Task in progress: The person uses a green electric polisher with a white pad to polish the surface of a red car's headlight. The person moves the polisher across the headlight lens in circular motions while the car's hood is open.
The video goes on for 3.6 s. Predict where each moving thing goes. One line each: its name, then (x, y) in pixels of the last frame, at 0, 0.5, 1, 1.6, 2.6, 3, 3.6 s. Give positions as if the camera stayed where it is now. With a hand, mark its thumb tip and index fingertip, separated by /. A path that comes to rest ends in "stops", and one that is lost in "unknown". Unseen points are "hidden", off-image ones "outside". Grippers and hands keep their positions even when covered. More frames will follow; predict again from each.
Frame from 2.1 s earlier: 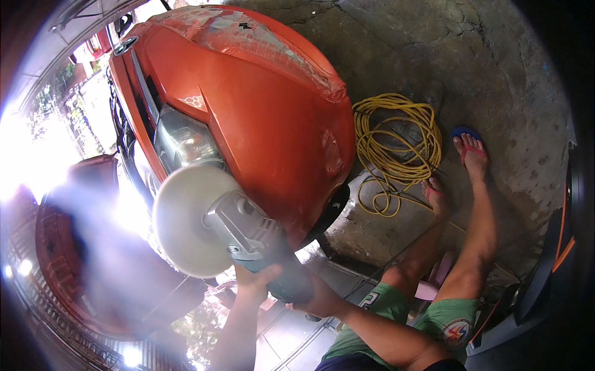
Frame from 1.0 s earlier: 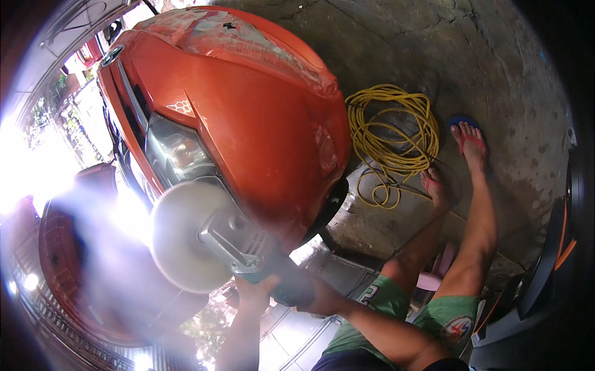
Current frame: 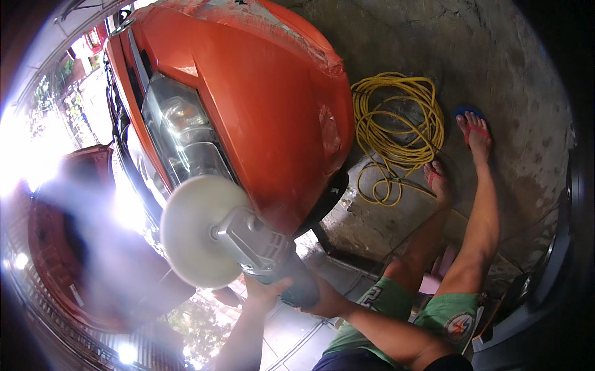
green electric polisher with white pad: (253, 243) (266, 262) (257, 236) (276, 263) (267, 242) (269, 253) (233, 221)
left hand: (293, 279)/(269, 249) (307, 293)/(286, 267) (302, 271)/(279, 245) (317, 288)/(297, 267) (313, 270)/(288, 250) (311, 286)/(287, 257) (256, 260)/(254, 225)
right hand: (297, 310)/(294, 275) (305, 318)/(300, 288) (297, 309)/(291, 281) (309, 316)/(302, 295) (302, 310)/(295, 288) (308, 314)/(302, 288) (286, 301)/(290, 266)

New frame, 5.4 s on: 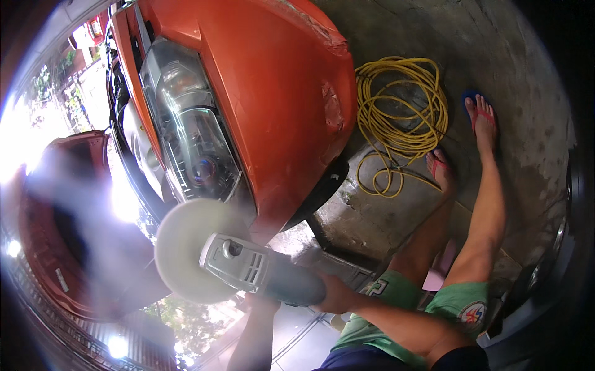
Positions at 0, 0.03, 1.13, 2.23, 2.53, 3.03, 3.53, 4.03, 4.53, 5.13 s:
green electric polisher with white pad: (244, 265) (242, 265) (228, 211) (204, 216) (225, 246) (235, 239) (263, 263) (217, 194) (238, 217) (251, 241)
left hand: (240, 287)/(271, 250) (241, 287)/(271, 248) (214, 248)/(255, 216) (177, 249)/(224, 205) (190, 273)/(251, 218) (195, 261)/(257, 210) (220, 282)/(283, 241) (173, 215)/(243, 157) (192, 241)/(264, 187) (206, 265)/(274, 215)
right hand: (308, 303)/(304, 271) (308, 304)/(304, 272) (293, 284)/(290, 247) (296, 287)/(298, 242) (318, 302)/(317, 258) (329, 312)/(337, 251) (338, 328)/(351, 275) (326, 287)/(340, 216) (336, 301)/(347, 238) (338, 312)/(348, 257)

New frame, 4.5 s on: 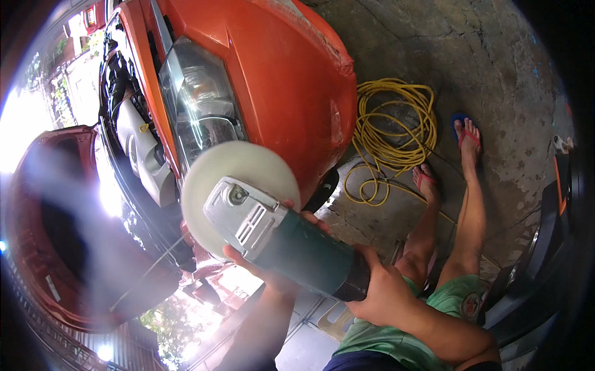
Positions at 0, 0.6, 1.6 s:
green electric polisher with white pad: (262, 228) (270, 249) (254, 219)
left hand: (216, 252)/(290, 202) (229, 274)/(293, 226) (215, 257)/(270, 190)
right hand: (347, 298)/(356, 245) (346, 308)/(353, 261) (357, 271)/(355, 219)

